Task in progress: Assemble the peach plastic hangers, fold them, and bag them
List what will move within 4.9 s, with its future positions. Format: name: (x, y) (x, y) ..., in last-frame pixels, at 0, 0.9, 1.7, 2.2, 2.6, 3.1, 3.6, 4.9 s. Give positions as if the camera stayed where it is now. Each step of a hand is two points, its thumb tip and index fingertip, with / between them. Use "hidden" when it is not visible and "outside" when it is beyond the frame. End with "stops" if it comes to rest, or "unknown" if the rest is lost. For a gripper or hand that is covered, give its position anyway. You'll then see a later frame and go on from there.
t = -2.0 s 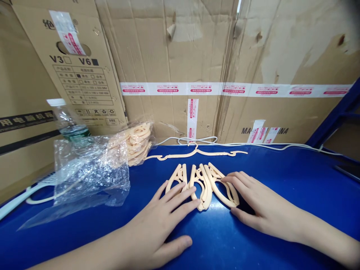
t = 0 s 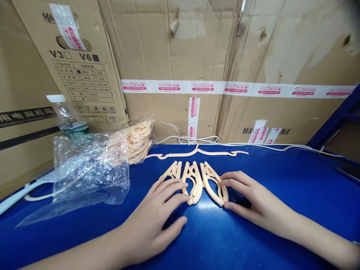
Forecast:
peach folding plastic hanger: (197, 151) (197, 151) (201, 151) (204, 153) (207, 151) (208, 144) (212, 135) (196, 154)
left hand: (182, 216)/(192, 203) (180, 214)/(192, 203) (180, 213)/(193, 202) (179, 213)/(192, 201) (178, 209)/(191, 200) (173, 196)/(182, 185) (161, 176)/(156, 158) (167, 175)/(169, 171)
right hand: (225, 202)/(218, 188) (235, 168)/(231, 162) (234, 169)/(230, 157) (237, 168)/(237, 170) (239, 169)/(242, 171) (240, 166)/(238, 165) (243, 163)/(243, 161) (242, 177)/(238, 171)

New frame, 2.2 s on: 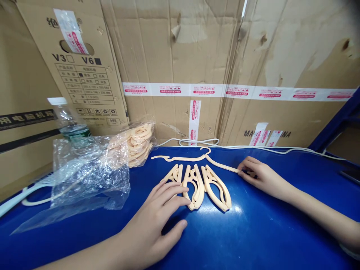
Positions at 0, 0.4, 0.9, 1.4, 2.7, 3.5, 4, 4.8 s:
peach folding plastic hanger: (206, 156) (208, 154) (210, 147) (213, 138) (198, 158) (197, 165) (200, 169) (204, 180)
left hand: (181, 219)/(194, 207) (180, 215)/(193, 206) (175, 201)/(184, 189) (162, 180)/(156, 162) (169, 180)/(170, 175) (167, 177)/(168, 177) (166, 178)/(169, 179) (170, 182)/(171, 179)
right hand: (239, 172)/(239, 173) (241, 172)/(245, 175) (242, 170)/(240, 169) (246, 167)/(245, 165) (245, 181)/(241, 176) (245, 179)/(237, 173) (253, 174)/(240, 169) (248, 176)/(240, 170)

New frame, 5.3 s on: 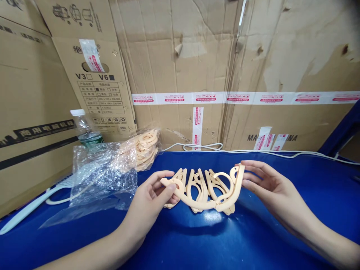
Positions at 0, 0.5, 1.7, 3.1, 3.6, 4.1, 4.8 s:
peach folding plastic hanger: (211, 199) (202, 203) (204, 206) (244, 187) (241, 186) (237, 187) (232, 185)
left hand: (180, 184)/(175, 176) (189, 196)/(183, 186) (197, 230)/(198, 195) (183, 236)/(196, 210) (184, 234)/(197, 213) (191, 236)/(200, 209) (195, 242)/(200, 206)
right hand: (244, 180)/(243, 167) (235, 232)/(220, 210) (241, 248)/(220, 213) (242, 186)/(246, 189) (241, 190)/(248, 194) (243, 201)/(240, 195) (242, 246)/(218, 197)

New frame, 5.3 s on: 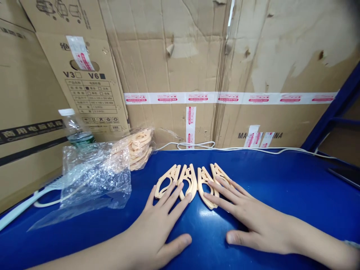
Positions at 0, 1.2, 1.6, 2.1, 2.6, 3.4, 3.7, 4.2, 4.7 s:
peach folding plastic hanger: (168, 181) (168, 161) stops
peach folding plastic hanger: (187, 183) (183, 158) stops
peach folding plastic hanger: (208, 187) (198, 163) stops
peach folding plastic hanger: (221, 178) (211, 160) stops
clear plastic bag: (94, 178) (70, 181) (74, 179) (89, 185) (182, 206) (189, 203) (182, 197) (187, 207) (190, 207)
left hand: (191, 234)/(194, 194) (125, 180)/(122, 170) (120, 186)/(126, 176) (124, 192)/(140, 190) (220, 251)/(222, 244) (158, 223)/(177, 204) (159, 209)/(161, 212) (181, 228)/(183, 229) (194, 244)/(185, 232)
right hand: (227, 242)/(206, 194) (212, 214)/(197, 185) (217, 208)/(202, 187) (216, 210)/(202, 190) (222, 190)/(217, 162) (219, 188)/(214, 173) (215, 237)/(206, 195) (217, 231)/(207, 227) (215, 232)/(213, 234)

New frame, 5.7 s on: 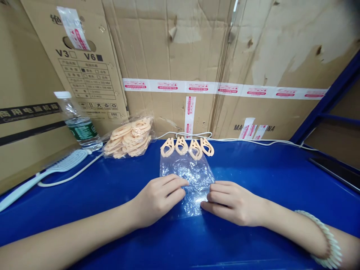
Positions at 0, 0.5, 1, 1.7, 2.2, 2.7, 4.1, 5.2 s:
peach folding plastic hanger: (207, 147) (207, 147) (207, 147) (207, 147) (207, 147) (225, 161) (200, 207) (197, 212)
clear plastic bag: (188, 184) (188, 184) (188, 184) (188, 185) (193, 187) (197, 190) (193, 188) (193, 182)
left hand: (182, 193)/(185, 196) (183, 194)/(192, 188) (183, 195)/(188, 193) (182, 196)/(190, 189) (181, 196)/(190, 190) (180, 200)/(192, 193) (184, 200)/(193, 192) (186, 200)/(195, 188)
right hand: (206, 207)/(208, 209) (205, 209)/(208, 211) (205, 211)/(207, 213) (210, 225)/(201, 213) (218, 148)/(201, 141) (235, 162)/(223, 157) (217, 256)/(204, 247) (206, 267)/(196, 251)

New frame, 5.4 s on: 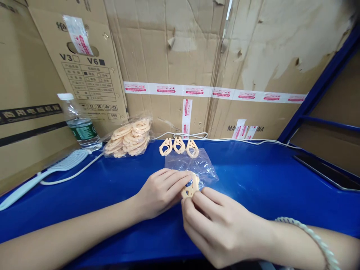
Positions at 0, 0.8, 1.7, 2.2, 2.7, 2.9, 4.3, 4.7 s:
peach folding plastic hanger: (192, 149) (192, 149) (192, 149) (192, 149) (192, 149) (192, 149) (234, 160) (214, 205)
peach folding plastic hanger: (191, 187) (203, 171) (212, 176) (207, 174) (205, 171) stops
clear plastic bag: (192, 173) (189, 178) (200, 197) (198, 194) (197, 193) (197, 193) (200, 188) (198, 188)
left hand: (187, 193)/(193, 181) (188, 192)/(196, 187) (194, 220)/(202, 188) (190, 209)/(202, 192) (193, 209)/(201, 195) (191, 207)/(200, 196) (183, 194)/(195, 198) (182, 194)/(197, 190)
right hand: (189, 223)/(187, 216) (213, 190)/(207, 193) (227, 188)/(215, 179) (217, 190)/(215, 181) (217, 184)/(216, 187) (217, 183)/(217, 187) (250, 160)/(242, 159) (235, 231)/(217, 230)

